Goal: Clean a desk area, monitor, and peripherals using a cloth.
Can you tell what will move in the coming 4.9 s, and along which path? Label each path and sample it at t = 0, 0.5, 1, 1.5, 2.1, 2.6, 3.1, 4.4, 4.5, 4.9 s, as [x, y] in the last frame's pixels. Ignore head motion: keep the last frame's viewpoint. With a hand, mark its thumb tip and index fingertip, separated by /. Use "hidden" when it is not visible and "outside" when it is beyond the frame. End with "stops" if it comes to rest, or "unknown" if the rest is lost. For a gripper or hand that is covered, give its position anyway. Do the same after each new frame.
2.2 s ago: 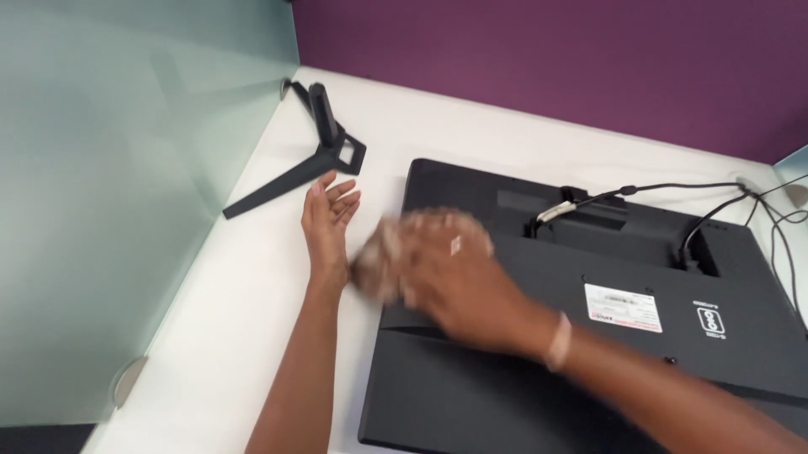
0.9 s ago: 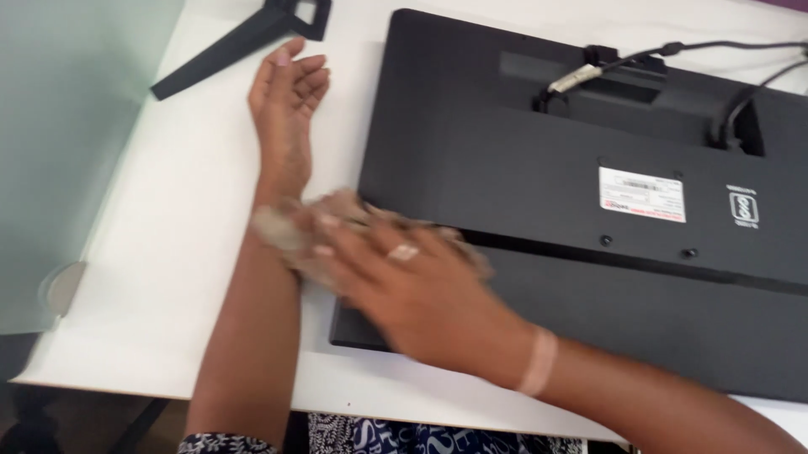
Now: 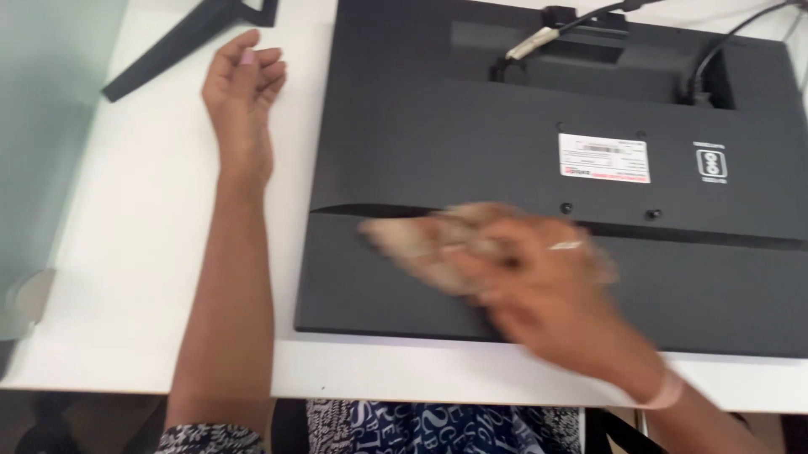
beige and pink checked cloth: [448, 246] [497, 296] [576, 303] outside [416, 265] [724, 281] [650, 190] outside stops
left hand: [248, 53]/[254, 36] [274, 63]/[275, 47] [312, 94]/[316, 95] [328, 87]/[324, 73] [328, 94]/[328, 74] [319, 88]/[318, 73] [327, 93]/[327, 78] stops
right hand: [488, 299]/[451, 261] [517, 369]/[504, 345] [553, 372]/[548, 352] outside [386, 331]/[366, 289] [741, 331]/[737, 296] [641, 230]/[637, 188] [681, 241]/[700, 223] [673, 240]/[692, 225] [686, 242]/[688, 235]

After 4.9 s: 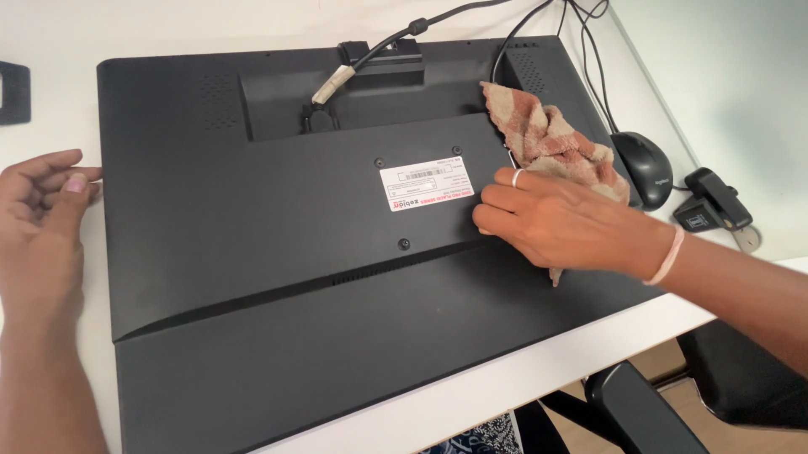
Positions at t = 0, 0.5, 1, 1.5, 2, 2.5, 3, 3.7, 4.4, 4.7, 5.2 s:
beige and pink checked cloth: [550, 143] [550, 143] [550, 143] [550, 188] [487, 181] [309, 146] [331, 96] [302, 100] [247, 35] [304, 70] [445, 36]
left hand: [77, 178]/[72, 158] [76, 175]/[71, 157] [74, 170]/[68, 152] [78, 173]/[75, 154] [71, 177]/[69, 155] [60, 183]/[57, 160] [60, 182]/[59, 160] [60, 182]/[58, 161] [51, 176]/[49, 153] [49, 175]/[48, 153] [56, 171]/[52, 151]
right hand: [501, 230]/[500, 223] [528, 218]/[485, 209] [479, 231]/[490, 224] [533, 163]/[519, 125] [465, 164]/[449, 128] [380, 171]/[310, 149] [370, 117]/[348, 96] [343, 121]/[331, 110] outside [284, 55]/[266, 60] [466, 87]/[445, 41]

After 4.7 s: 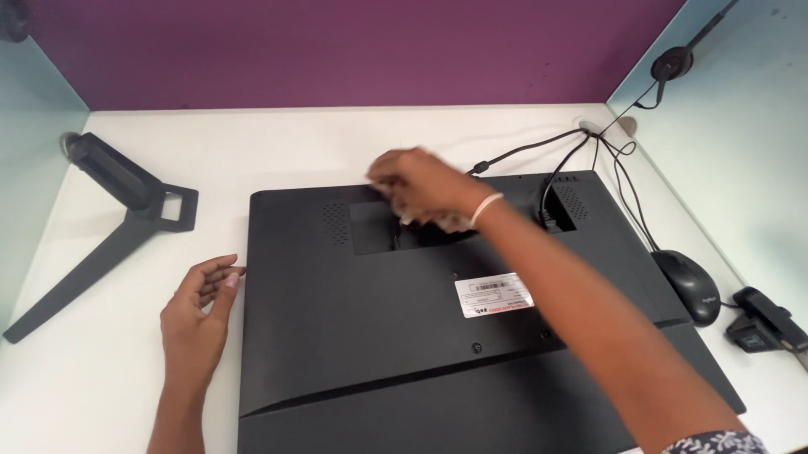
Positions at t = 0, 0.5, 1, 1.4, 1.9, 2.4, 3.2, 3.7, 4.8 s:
beige and pink checked cloth: [417, 208] [517, 186] [585, 198] [636, 226] [719, 341] [760, 383] outside outside [609, 32]
black computer monitor: [465, 323] [465, 323] [465, 323] [465, 323] [469, 308] [456, 317] [466, 221] [441, 33] [420, 8]
left hand: [233, 277]/[233, 262] [235, 274]/[232, 260] [230, 276]/[225, 261] [230, 269]/[228, 259] [222, 286]/[219, 273] [240, 330]/[225, 319] [150, 190]/[197, 194] outside/[191, 40] outside
right hand: [397, 194]/[382, 197] [534, 216]/[516, 183] [602, 190]/[584, 161] [653, 236]/[647, 203] [723, 347]/[720, 312] [737, 381]/[744, 343] outside outside outside

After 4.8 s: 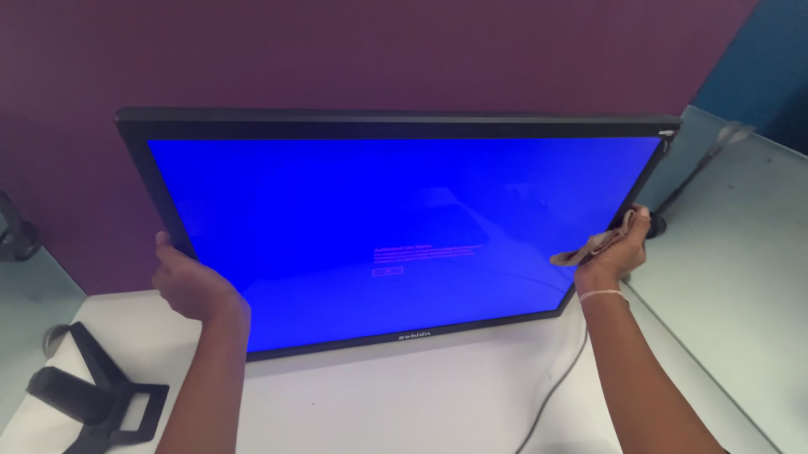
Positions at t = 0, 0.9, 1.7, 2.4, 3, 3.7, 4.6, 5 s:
beige and pink checked cloth: [601, 242] [582, 229] [566, 228] [597, 186] [586, 227] [575, 201] [347, 305] [368, 145]
black computer monitor: [410, 233] [403, 217] [399, 213] [414, 220] [396, 208] [398, 221] [387, 226] [400, 227]
left hand: [156, 237]/[195, 233] [166, 224]/[216, 225] [178, 233]/[218, 248] [234, 316]/[226, 302] [216, 313]/[211, 296] [211, 313]/[223, 303] [204, 318]/[206, 304] [209, 319]/[207, 304]
right hand: [645, 207]/[627, 202] [626, 197]/[608, 192] [605, 195]/[589, 210] [638, 163]/[646, 152] [607, 197]/[628, 181] [588, 189]/[626, 176] [369, 320]/[333, 320] [340, 189]/[337, 147]

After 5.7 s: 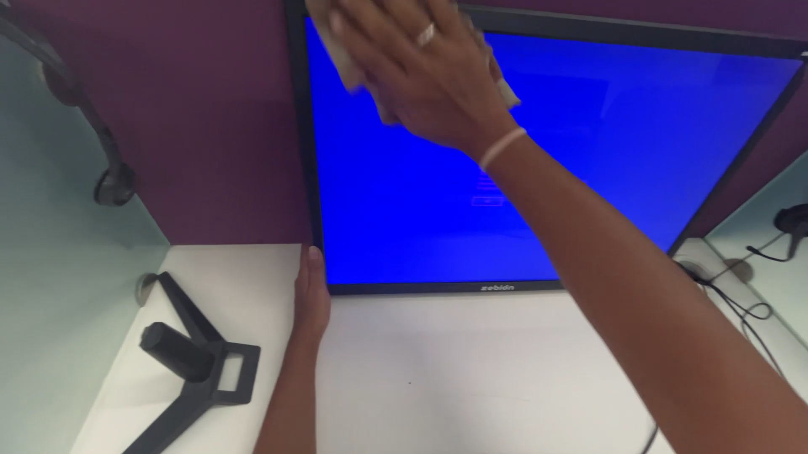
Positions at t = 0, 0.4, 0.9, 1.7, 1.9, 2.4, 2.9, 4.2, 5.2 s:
beige and pink checked cloth: [385, 57] [331, 176] [321, 121] [327, 260] [316, 183] [322, 152] [360, 40] [610, 49] [741, 64]
black computer monitor: [518, 170] [523, 161] [514, 167] [519, 161] [510, 166] [517, 162] [514, 180] [503, 186] [502, 191]
left hand: [313, 250]/[309, 240] [277, 256]/[309, 240] [272, 259]/[299, 235] [256, 258]/[288, 232] [249, 263]/[285, 235] [253, 261]/[322, 242] [321, 253]/[326, 249] [321, 259]/[325, 250] [359, 98]/[273, 49]
right hand: [371, 90]/[338, 36] [328, 231]/[297, 207] [335, 156]/[290, 137] [342, 303]/[316, 285] [337, 214]/[284, 198] [324, 186]/[302, 168] [345, 91]/[314, 29] [579, 89]/[619, 19] [691, 87]/[741, 33]

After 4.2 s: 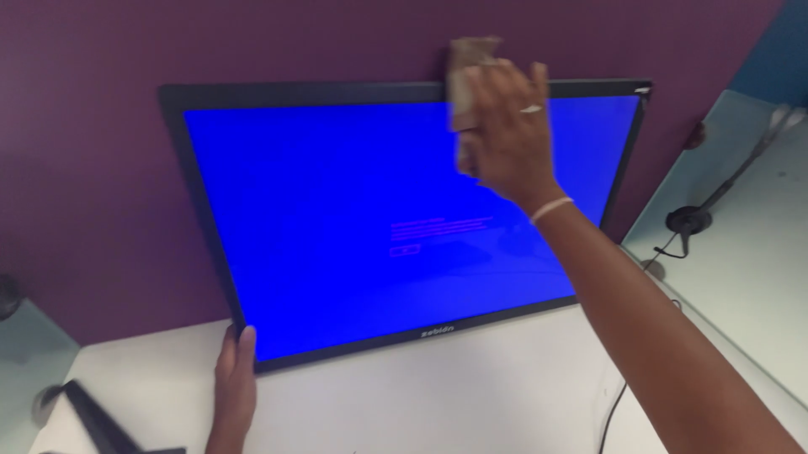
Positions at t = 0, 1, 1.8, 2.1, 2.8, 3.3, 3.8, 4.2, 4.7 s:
beige and pink checked cloth: [473, 95] [584, 93] [590, 70] [645, 71] [584, 266] [554, 104] [466, 122] [528, 127] [438, 137]
left hand: [248, 330]/[254, 317] [248, 169]/[148, 136] [280, 153]/[222, 105] [275, 150]/[224, 104] [283, 151]/[236, 108] [283, 148]/[232, 103] [284, 138]/[238, 102] [284, 127]/[233, 95] [264, 121]/[237, 87]
right hand: [458, 130]/[474, 69] [551, 116]/[577, 69] [561, 104]/[571, 59] [627, 67]/[653, 39] [620, 253]/[615, 257] [481, 111]/[541, 75] [441, 158]/[445, 110] [509, 121]/[529, 99] [419, 159]/[418, 122]

